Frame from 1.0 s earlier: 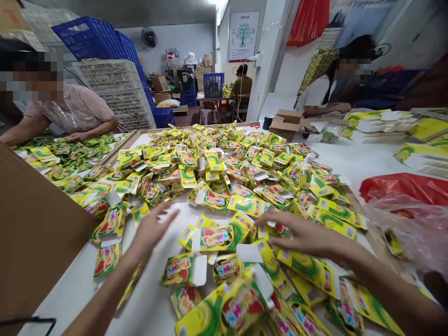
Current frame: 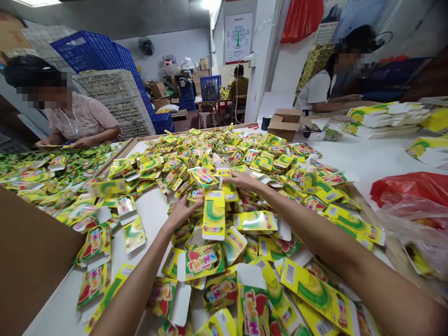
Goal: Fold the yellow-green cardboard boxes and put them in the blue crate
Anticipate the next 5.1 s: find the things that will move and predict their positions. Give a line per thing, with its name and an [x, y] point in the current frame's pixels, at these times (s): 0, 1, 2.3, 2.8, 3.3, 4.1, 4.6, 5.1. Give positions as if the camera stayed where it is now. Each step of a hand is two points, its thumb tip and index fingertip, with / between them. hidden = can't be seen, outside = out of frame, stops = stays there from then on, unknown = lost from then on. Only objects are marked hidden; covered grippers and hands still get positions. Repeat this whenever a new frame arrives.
pile of yellow-green boxes: [224, 224] [225, 234] [293, 314] stops
left hand: [199, 200]/[193, 193] [126, 201]/[110, 204] outside unknown
right hand: [221, 177]/[219, 173] [326, 237]/[317, 220] unknown

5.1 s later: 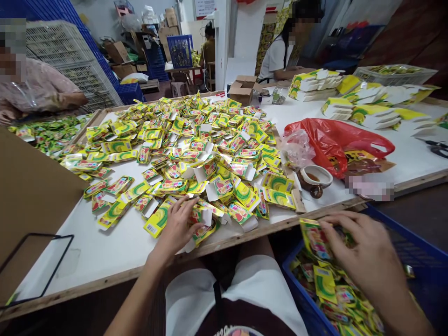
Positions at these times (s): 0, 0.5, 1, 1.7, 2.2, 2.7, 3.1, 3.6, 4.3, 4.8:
yellow-green cardboard box: [198, 217] [221, 238] [221, 230] [222, 237] [222, 234] [222, 237] [222, 236] hidden hidden hidden
yellow-green cardboard box: hidden [192, 214] [192, 214] [192, 214] [192, 214] [192, 214] [192, 214] [216, 208] [218, 232] [217, 234]
left hand: [202, 222]/[201, 202] [214, 237]/[209, 231] [214, 229]/[209, 216] [219, 233]/[222, 228] [218, 231]/[222, 228] [218, 237]/[219, 235] [215, 244]/[220, 236] [209, 219]/[203, 205] [212, 231]/[208, 221] [213, 234]/[215, 230]
right hand: [317, 226]/[316, 224] [225, 236]/[225, 226] [231, 229]/[229, 223] [228, 232]/[225, 229] [227, 226]/[224, 226] [227, 237]/[227, 238] [230, 236]/[223, 238] [282, 237]/[278, 230] [227, 226]/[225, 226] [221, 233]/[220, 231]

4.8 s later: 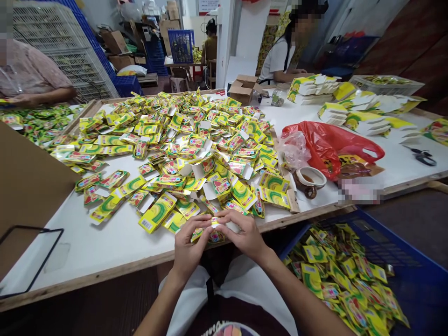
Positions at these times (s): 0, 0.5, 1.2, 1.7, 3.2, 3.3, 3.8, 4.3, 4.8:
yellow-green cardboard box: hidden hidden [201, 226] [200, 238] [203, 232] [203, 230] hidden hidden hidden
yellow-green cardboard box: [207, 205] [207, 205] [207, 205] hidden hidden hidden [210, 210] [213, 218] [203, 225]
left hand: [210, 230]/[212, 226] [211, 225]/[212, 224] [202, 241]/[199, 218] [195, 233]/[192, 215] [197, 228]/[198, 224] [198, 230]/[199, 225] [203, 225]/[213, 214] [208, 225]/[207, 217] [203, 230]/[191, 217]
right hand: [218, 229]/[218, 227] [218, 223]/[217, 223] [301, 233]/[300, 233] [204, 234]/[202, 216] [209, 223]/[205, 223] [208, 226]/[204, 224] [310, 239]/[305, 237] [223, 225]/[225, 207] [216, 237]/[221, 225]

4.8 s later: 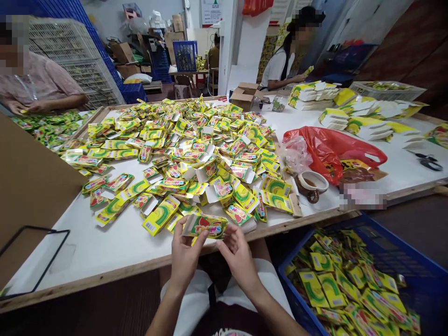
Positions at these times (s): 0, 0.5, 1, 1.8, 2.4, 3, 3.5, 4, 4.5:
yellow-green cardboard box: [206, 227] [213, 230] [212, 233] [214, 233] hidden hidden hidden hidden hidden
yellow-green cardboard box: [240, 216] [240, 216] [240, 216] [240, 216] [240, 217] [223, 228] [219, 230] [219, 237] [219, 236]
left hand: [206, 232]/[194, 219] [208, 236]/[207, 220] [207, 230]/[205, 218] [210, 228]/[212, 223] [233, 229]/[243, 217] [218, 238]/[217, 222] [211, 230]/[211, 219] [216, 235]/[218, 229] [214, 239]/[219, 232]
right hand: [218, 240]/[223, 228] [222, 232]/[215, 219] [222, 225]/[216, 217] [220, 225]/[215, 223] unknown

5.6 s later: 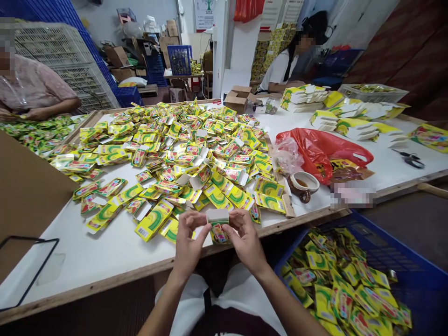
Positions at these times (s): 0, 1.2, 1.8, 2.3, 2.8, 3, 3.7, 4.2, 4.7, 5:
yellow-green cardboard box: [218, 227] [218, 233] [311, 242] hidden hidden hidden hidden hidden hidden hidden
yellow-green cardboard box: [172, 231] [172, 231] [180, 235] [177, 223] [204, 235] [201, 235] [202, 235] [202, 234] hidden hidden
left hand: [210, 225]/[199, 212] [212, 226]/[214, 222] [169, 238]/[187, 232] [180, 229]/[187, 220] [198, 235]/[200, 222] [199, 235]/[202, 227] [202, 234]/[204, 227] [202, 233]/[206, 228] [159, 224]/[156, 212] [163, 221]/[157, 214]
right hand: [226, 224]/[230, 215] [223, 224]/[220, 224] [308, 235]/[303, 234] [230, 240]/[225, 241] [218, 230]/[215, 222] [213, 228]/[207, 226] [212, 230]/[209, 227] [213, 227]/[207, 227] [309, 245]/[311, 244] [220, 237]/[214, 238]

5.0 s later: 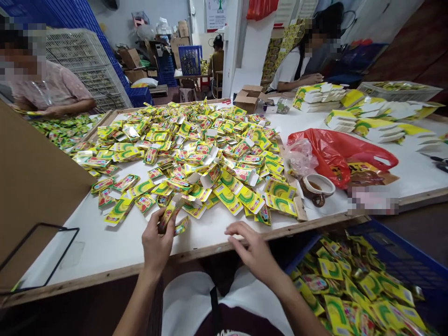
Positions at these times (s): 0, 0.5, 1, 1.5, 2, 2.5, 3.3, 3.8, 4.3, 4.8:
yellow-green cardboard box: [169, 215] [149, 210] [218, 232] [215, 231] [216, 233] hidden hidden hidden hidden hidden
yellow-green cardboard box: [181, 227] [163, 236] [149, 240] [149, 240] [149, 240] [149, 236] [218, 236] [219, 232] [220, 233] [307, 258]
left hand: [174, 218]/[168, 211] [153, 216]/[136, 209] [215, 228]/[214, 217] [210, 227]/[214, 222] [211, 224]/[213, 221] [160, 231]/[139, 224] [214, 235]/[215, 227] [214, 229]/[219, 225] [217, 226]/[219, 222] [208, 232]/[209, 223]
right hand: [230, 236]/[224, 237] [173, 245]/[161, 235] [226, 224]/[220, 221] [216, 228]/[214, 224] [217, 222]/[213, 220] [323, 243]/[322, 241] [226, 227]/[224, 221] [227, 225]/[221, 223] [225, 221]/[222, 222] [293, 234]/[288, 233]

